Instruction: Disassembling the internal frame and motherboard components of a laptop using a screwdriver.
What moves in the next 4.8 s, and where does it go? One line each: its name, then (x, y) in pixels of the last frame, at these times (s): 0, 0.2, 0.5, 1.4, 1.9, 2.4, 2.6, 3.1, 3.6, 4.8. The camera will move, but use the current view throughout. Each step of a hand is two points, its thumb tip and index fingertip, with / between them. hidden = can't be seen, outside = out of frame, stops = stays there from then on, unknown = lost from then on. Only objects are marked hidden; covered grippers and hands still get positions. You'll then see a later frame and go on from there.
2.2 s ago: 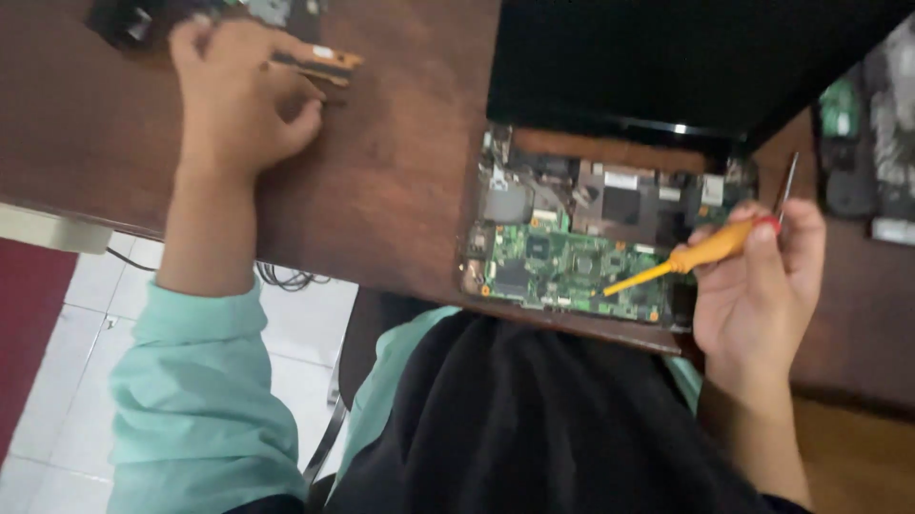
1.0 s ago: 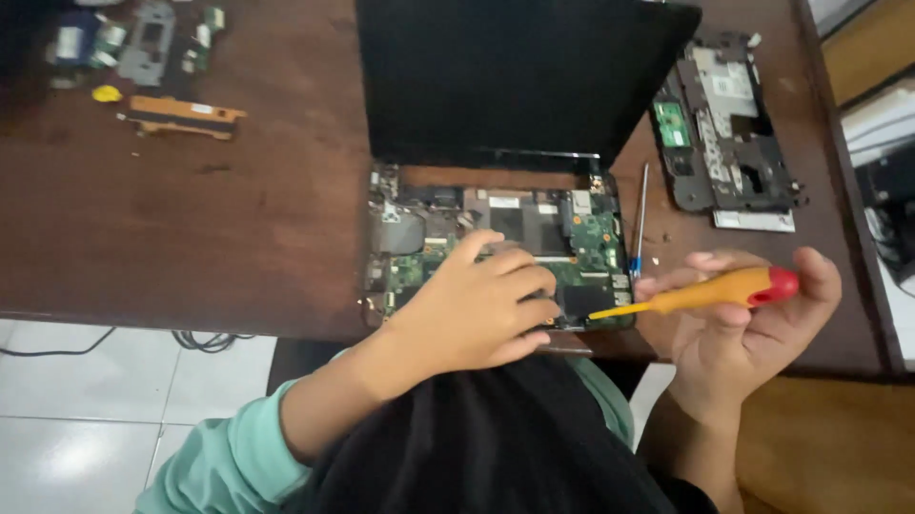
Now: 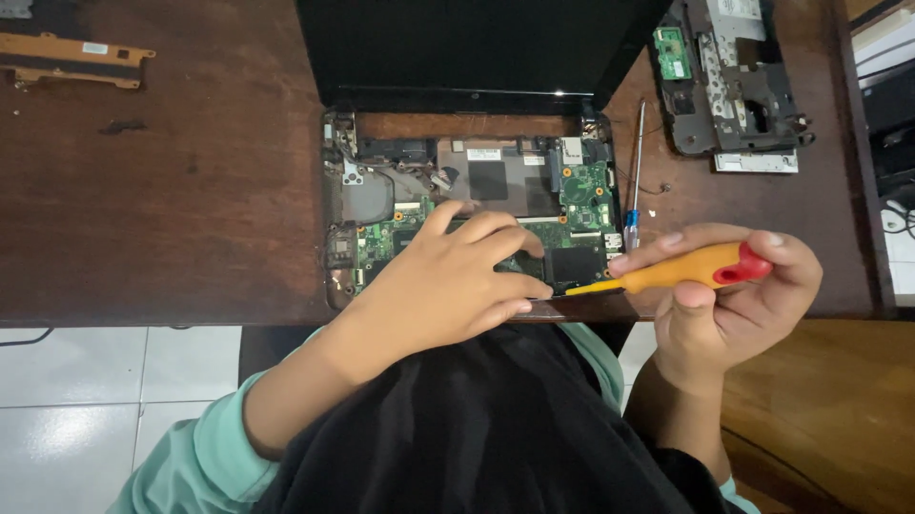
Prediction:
yellow screwdriver with red cap: (672, 271) (673, 269) (671, 280) (650, 290) (654, 273) (649, 268) (648, 288) (649, 274) (653, 293) (662, 291)
right hand: (691, 292)/(750, 240) (694, 292)/(756, 239) (678, 306)/(763, 251) (681, 321)/(682, 271) (710, 291)/(700, 251) (702, 270)/(700, 226) (698, 307)/(684, 275) (705, 281)/(700, 244) (691, 304)/(693, 282) (700, 324)/(704, 283)

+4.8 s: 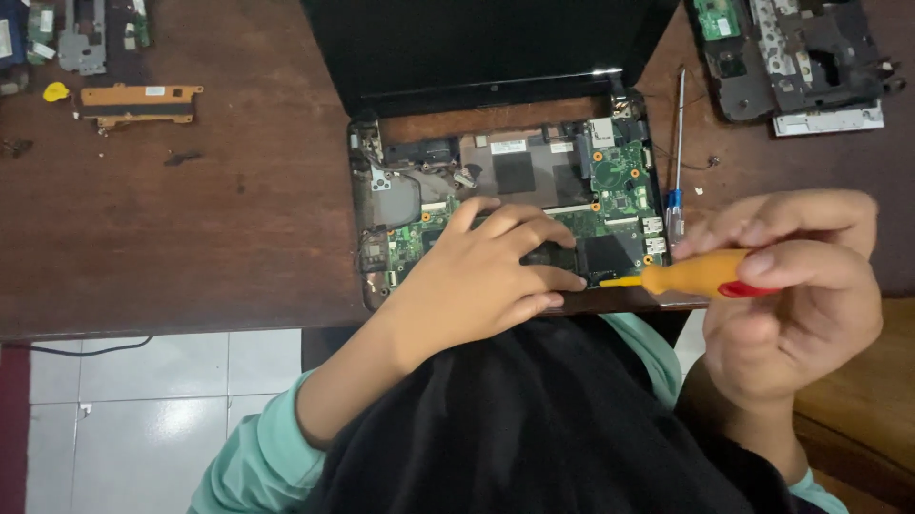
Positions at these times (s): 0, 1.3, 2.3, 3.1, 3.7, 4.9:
yellow screwdriver with red cap: (695, 276) (680, 250) (686, 264) stops
right hand: (738, 309)/(744, 263) (726, 254)/(729, 205) (714, 265)/(742, 216) (753, 265)/(758, 230) (759, 266)/(762, 234) (742, 286)/(764, 241)

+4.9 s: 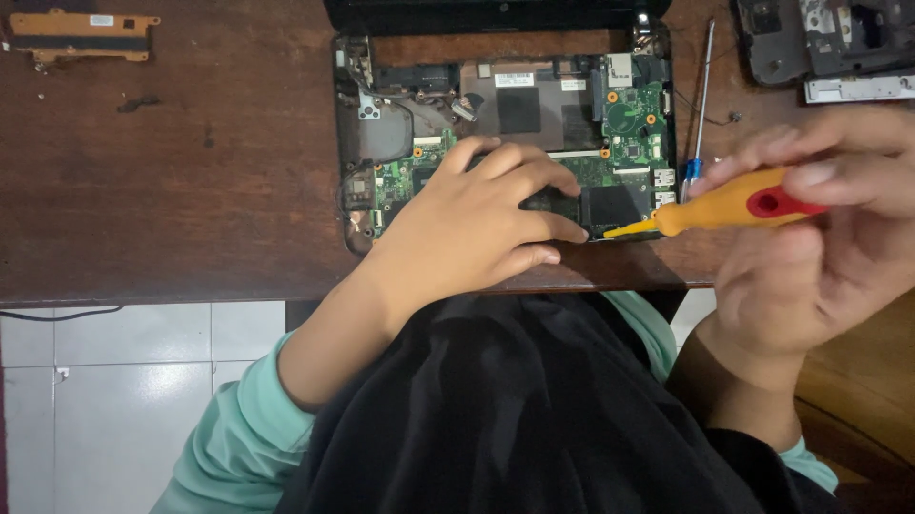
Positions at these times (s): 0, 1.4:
yellow screwdriver with red cap: (715, 208) (730, 172)
left hand: (553, 260)/(577, 238) (549, 200)/(536, 198)
right hand: (778, 231)/(807, 181) (828, 167)/(825, 148)

